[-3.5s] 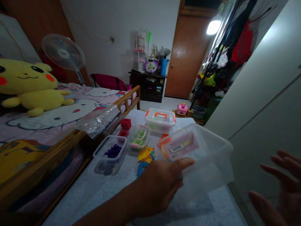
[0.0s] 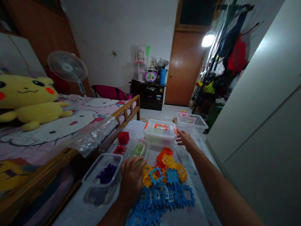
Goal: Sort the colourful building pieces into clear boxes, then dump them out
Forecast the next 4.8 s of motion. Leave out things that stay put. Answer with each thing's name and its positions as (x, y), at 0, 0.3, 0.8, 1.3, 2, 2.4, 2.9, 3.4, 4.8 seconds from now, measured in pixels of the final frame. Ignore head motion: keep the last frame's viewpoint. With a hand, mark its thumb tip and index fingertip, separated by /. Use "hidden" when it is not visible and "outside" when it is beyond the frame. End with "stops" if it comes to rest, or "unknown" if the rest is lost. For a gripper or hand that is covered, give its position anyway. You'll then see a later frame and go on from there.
clear box with orange latches: (160, 134) (158, 135) (175, 141) (173, 154) (175, 157) (174, 158) (172, 155) (169, 151) (171, 147)
clear lid with orange handle: (160, 128) (159, 129) (174, 135) (173, 148) (175, 152) (174, 153) (179, 145) (210, 150) (203, 150)
bunch of lime and purple building pieces: hidden hidden (170, 141) (171, 163) (174, 163) (170, 168) (160, 167) (168, 163) (169, 154)
left hand: (138, 169)/(147, 162) (140, 171)/(148, 164) (148, 166)/(147, 153) (155, 146)/(155, 140) (153, 151)/(155, 148) (156, 153)/(156, 147) (153, 152)/(155, 146) (153, 153)/(152, 144) (151, 158)/(151, 147)
right hand: (177, 130)/(176, 134) (171, 131)/(171, 133) (192, 140)/(188, 136) (192, 151)/(189, 143) (206, 149)/(202, 145) (179, 157)/(174, 144) (185, 149)/(185, 149) (210, 146)/(212, 148) (186, 157)/(183, 149)

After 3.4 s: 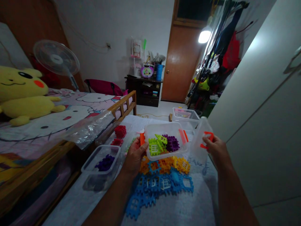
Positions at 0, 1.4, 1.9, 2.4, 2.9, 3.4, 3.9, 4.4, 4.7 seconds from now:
clear box with orange latches: (165, 141) (166, 138) (168, 138) (171, 141) (164, 142) (165, 132) (165, 137) (165, 149) (161, 152)
clear lid with orange handle: (201, 141) (195, 140) (200, 152) (202, 154) (200, 155) (202, 158) (200, 147) (207, 139) (177, 142)
bunch of lime and purple building pieces: (163, 144) (163, 139) (167, 158) (166, 176) stops
left hand: (149, 142)/(149, 136) (148, 147)/(148, 138) (144, 153)/(148, 146) (147, 151)/(146, 145) (139, 147)/(138, 136) (148, 144)/(139, 139) (143, 140)/(142, 138) (140, 138)/(142, 138) (138, 136)/(142, 136)
right hand: (202, 137)/(203, 139) (180, 147)/(178, 140) (178, 152)/(179, 146) (184, 149)/(184, 143) (170, 158)/(169, 151) (171, 154)/(166, 152) (194, 151)/(193, 152) (213, 141)/(208, 141) (189, 139)/(184, 138)

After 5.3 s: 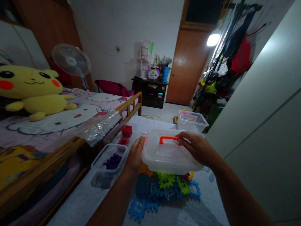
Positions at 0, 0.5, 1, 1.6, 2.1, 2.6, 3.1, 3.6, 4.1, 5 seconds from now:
clear lid with orange handle: (171, 147) (170, 146) (178, 148) (173, 150) (171, 150) (171, 150) (170, 152) (169, 151) (171, 153) (174, 153)
left hand: (145, 137)/(151, 138) (149, 139)/(151, 139) (147, 137)/(150, 140) (154, 142)/(151, 138) (153, 141)/(150, 138) (151, 138)/(149, 137) (151, 138)/(148, 136) (149, 139)/(149, 135) (153, 141)/(149, 136) (156, 149)/(151, 134)
right hand: (179, 139)/(176, 142) (179, 140)/(176, 144) (187, 141)/(186, 145) (181, 143)/(178, 145) (196, 144)/(190, 141) (196, 147)/(195, 145) unknown

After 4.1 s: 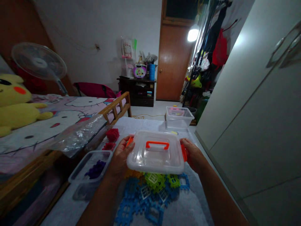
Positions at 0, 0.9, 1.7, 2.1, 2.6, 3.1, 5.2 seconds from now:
clear box with orange latches: (156, 155) (160, 154) (161, 151) (163, 149) (150, 121) (152, 120) (158, 119)
clear lid with orange handle: (156, 151) (158, 150) (160, 147) (162, 145) (150, 115) (152, 114) (157, 112)
left hand: (136, 141)/(134, 137) (140, 150)/(135, 135) (138, 140)/(139, 136) (144, 145)/(142, 139) (145, 123)/(141, 122) (145, 118)/(147, 118) (153, 116)/(153, 117)
right hand: (180, 140)/(179, 144) (181, 142)/(176, 138) (181, 142)/(177, 141) (190, 139)/(184, 138) (186, 143)/(185, 142) (186, 144)/(185, 143) (177, 142)/(176, 141)

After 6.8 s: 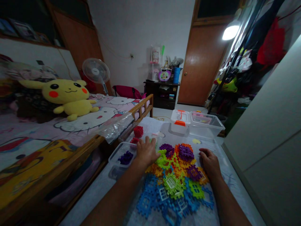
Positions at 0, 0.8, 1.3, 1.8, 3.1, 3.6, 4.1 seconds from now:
small clear lidded box of green pieces: (150, 144) (165, 144) (175, 155) (170, 152) stops
left hand: (159, 154)/(155, 141) (169, 159)/(165, 138) (178, 170)/(170, 142) (159, 147)/(161, 139) (153, 147)/(156, 150) (157, 147)/(157, 150) (155, 146)/(157, 153)
right hand: (200, 153)/(198, 150) (205, 148)/(204, 146) (184, 146)/(185, 150) (183, 145)/(182, 150) (180, 146)/(178, 144) (183, 145)/(182, 143) (183, 146)/(181, 145)

